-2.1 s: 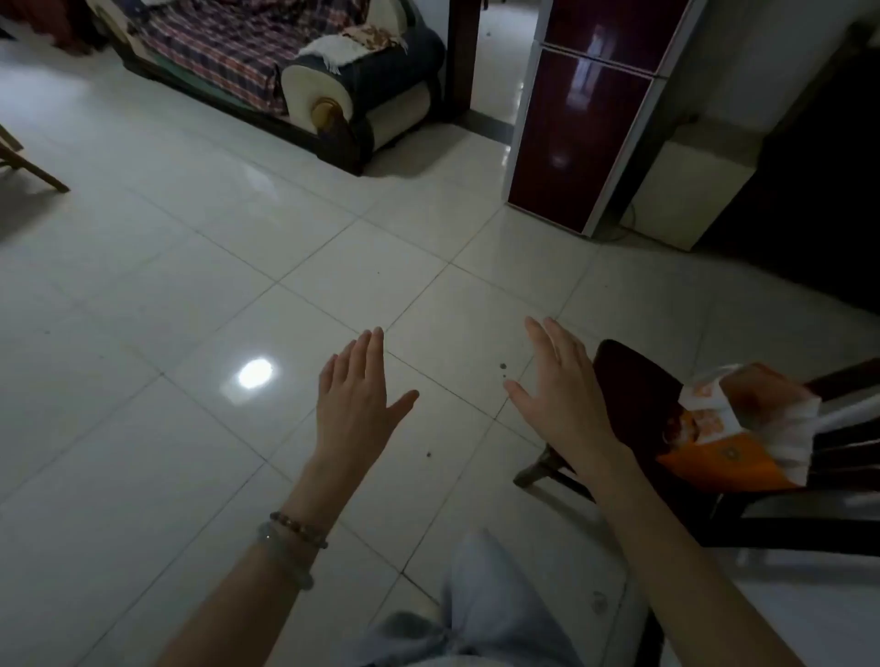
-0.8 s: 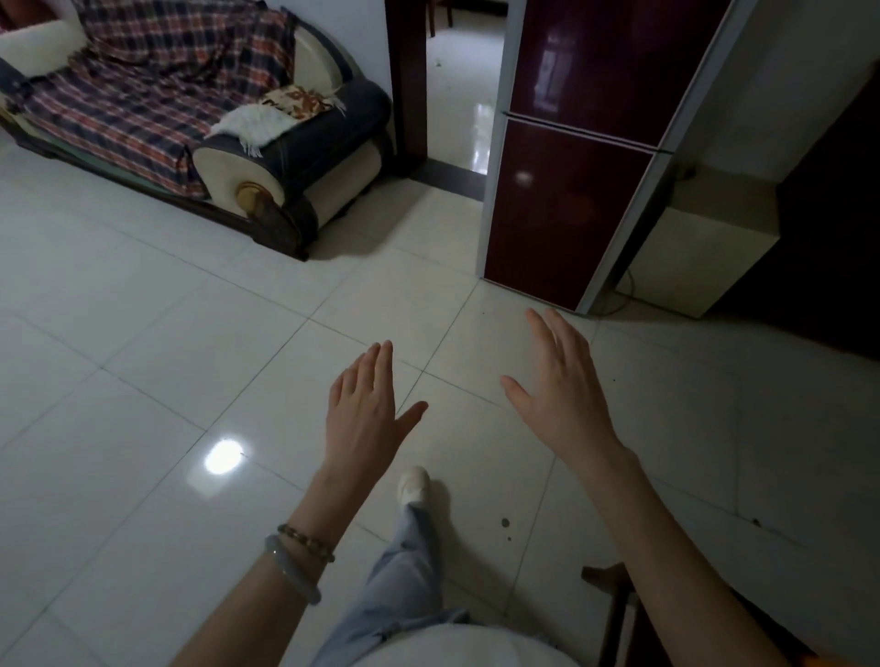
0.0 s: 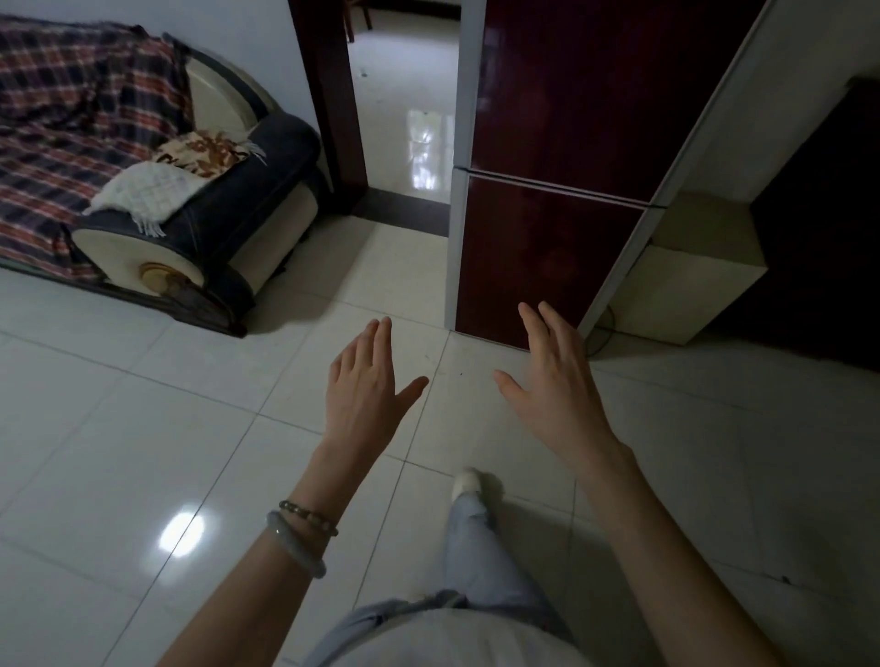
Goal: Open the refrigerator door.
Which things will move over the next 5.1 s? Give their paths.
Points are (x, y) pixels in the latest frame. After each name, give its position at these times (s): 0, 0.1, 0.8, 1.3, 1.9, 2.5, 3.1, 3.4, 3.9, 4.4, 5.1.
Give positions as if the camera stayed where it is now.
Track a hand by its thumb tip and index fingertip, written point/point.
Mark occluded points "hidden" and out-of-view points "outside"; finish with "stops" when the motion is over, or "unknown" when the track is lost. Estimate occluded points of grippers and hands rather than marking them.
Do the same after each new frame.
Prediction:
dark red upper refrigerator door: (594, 85) (594, 85) (594, 85) (594, 85) (594, 85) outside outside outside outside (871, 7) outside
left hand: (428, 376)/(382, 315) (431, 341)/(388, 284) (482, 162)/(454, 120) (480, 108)/(458, 67) outside outside outside outside (600, 109)/(617, 52) (739, 184)/(789, 122) (861, 122)/outside
right hand: (495, 368)/(524, 300) (494, 330)/(521, 266) (516, 158)/(535, 113) (516, 107)/(537, 61) outside outside (547, 26)/outside (554, 54)/outside (631, 105)/(711, 2) (811, 153)/outside outside

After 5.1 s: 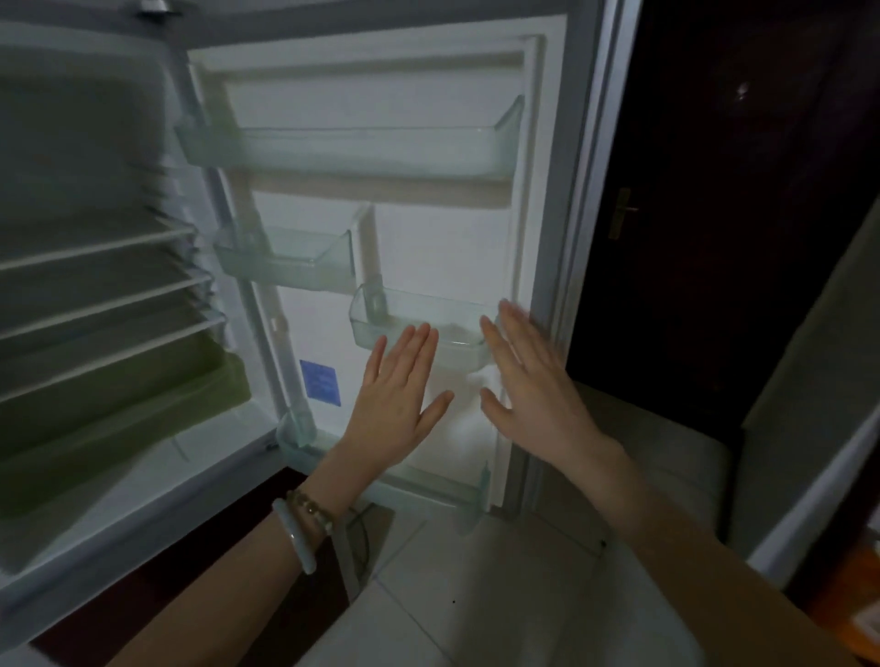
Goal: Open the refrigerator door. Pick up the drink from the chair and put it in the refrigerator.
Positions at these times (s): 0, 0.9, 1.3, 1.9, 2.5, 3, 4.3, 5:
dark red upper refrigerator door: (385, 268) (387, 233) stops
left hand: (449, 388)/(428, 333) (467, 328)/(460, 281) (471, 329)/(461, 273) (731, 488)/(736, 422) outside outside outside outside
right hand: (481, 388)/(483, 316) (489, 330)/(497, 279) (517, 349)/(534, 298) (791, 499)/(825, 434) outside outside outside outside

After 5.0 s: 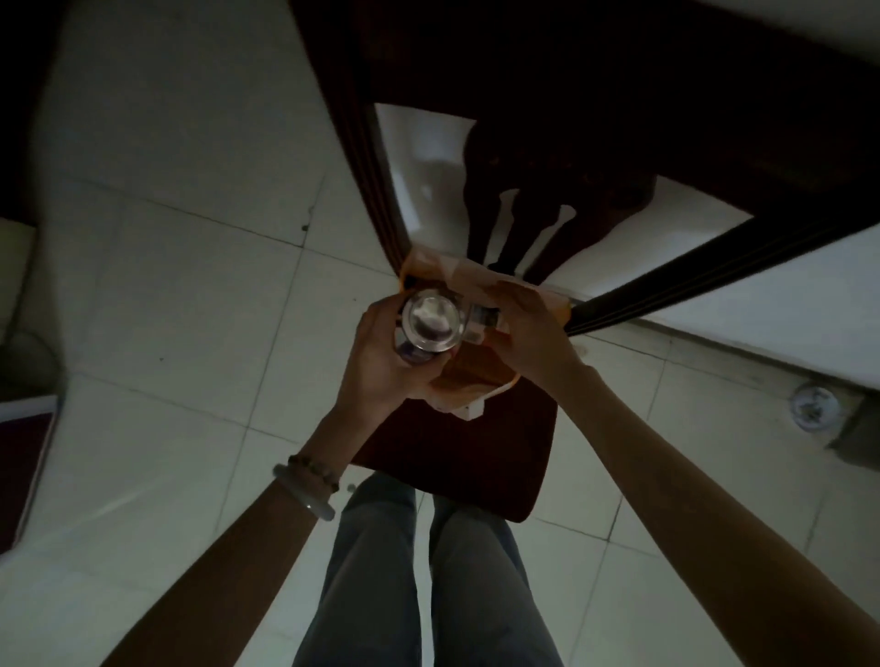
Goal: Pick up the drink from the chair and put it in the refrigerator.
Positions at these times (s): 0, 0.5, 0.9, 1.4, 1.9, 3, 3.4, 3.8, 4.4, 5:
blue drink can: (428, 326) (328, 358) (326, 360) (170, 391) outside hidden hidden hidden hidden hidden
red-capped water bottle with red label: (478, 322) (459, 313) (454, 315) (299, 336) outside hidden hidden outside outside outside
left hand: (449, 349)/(420, 297) (352, 378)/(304, 336) (357, 380)/(301, 336) (207, 437)/(99, 383) outside unknown
right hand: (488, 336)/(490, 291) (447, 324)/(459, 304) (435, 334)/(454, 299) (267, 414)/(277, 322) outside unknown

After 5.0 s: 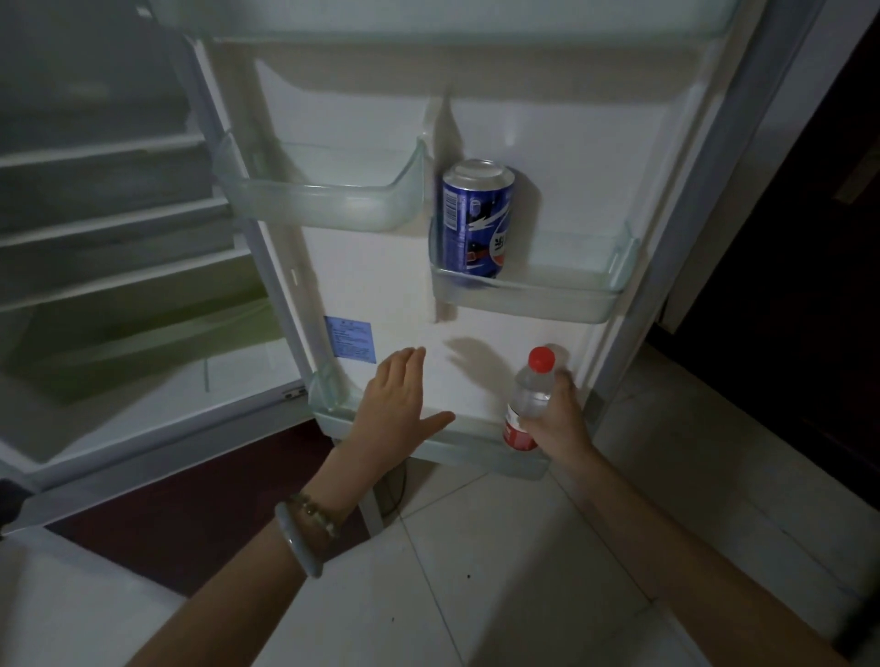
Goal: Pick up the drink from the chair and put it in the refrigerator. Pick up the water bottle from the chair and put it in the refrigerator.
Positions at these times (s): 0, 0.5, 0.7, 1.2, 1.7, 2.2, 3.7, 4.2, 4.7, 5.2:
left hand: (449, 414)/(416, 352) (558, 537)/(560, 455) (659, 662)/(695, 560) outside unknown
right hand: (512, 408)/(542, 371) (606, 544)/(635, 470) outside/(767, 605) unknown

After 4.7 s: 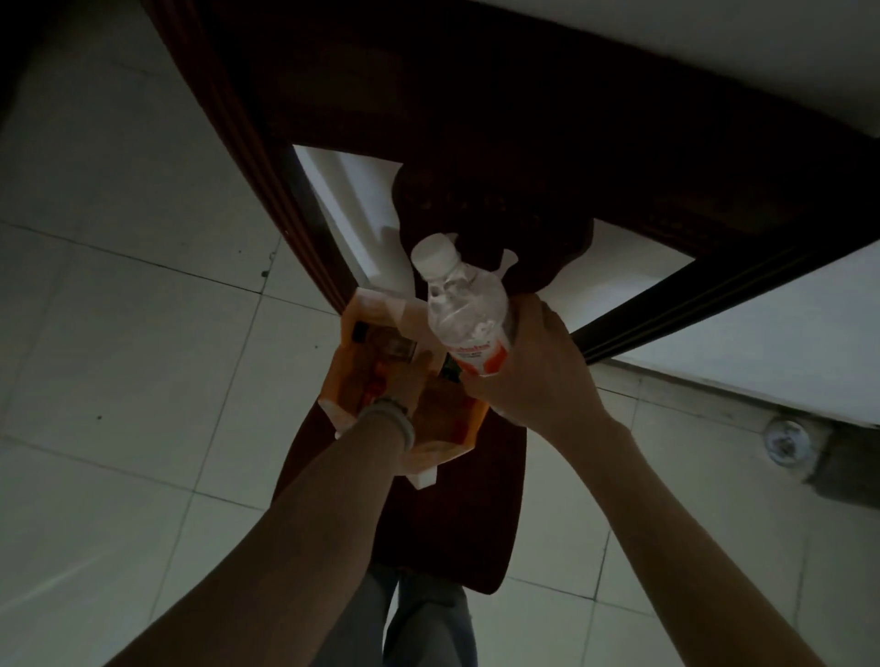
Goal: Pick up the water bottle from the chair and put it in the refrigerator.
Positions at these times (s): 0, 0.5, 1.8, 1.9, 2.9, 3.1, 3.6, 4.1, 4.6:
white-capped water bottle with orange label: (467, 316) (494, 333) hidden hidden hidden hidden hidden outside outside
green-capped water bottle: (401, 349) (404, 359) hidden hidden hidden hidden hidden hidden outside
left hand: (434, 345)/(410, 347) (418, 356)/(401, 357) unknown
right hand: (461, 374)/(505, 304) (479, 389)/(522, 323) unknown

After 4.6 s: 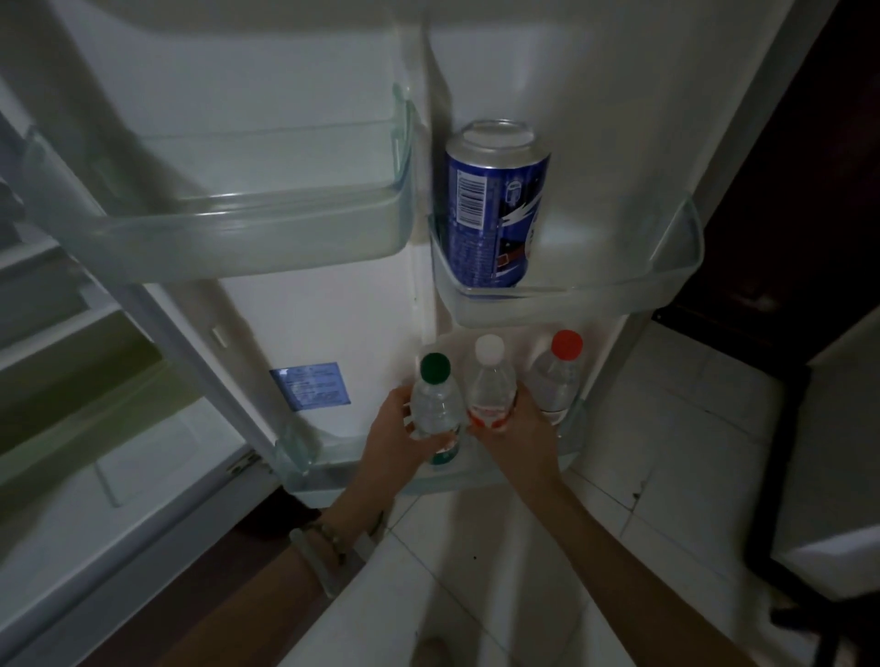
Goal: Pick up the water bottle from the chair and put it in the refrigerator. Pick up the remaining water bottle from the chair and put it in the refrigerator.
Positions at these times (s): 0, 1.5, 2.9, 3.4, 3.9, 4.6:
left hand: (456, 431)/(425, 392) outside outside outside outside outside
right hand: (463, 423)/(495, 388) outside outside outside outside outside

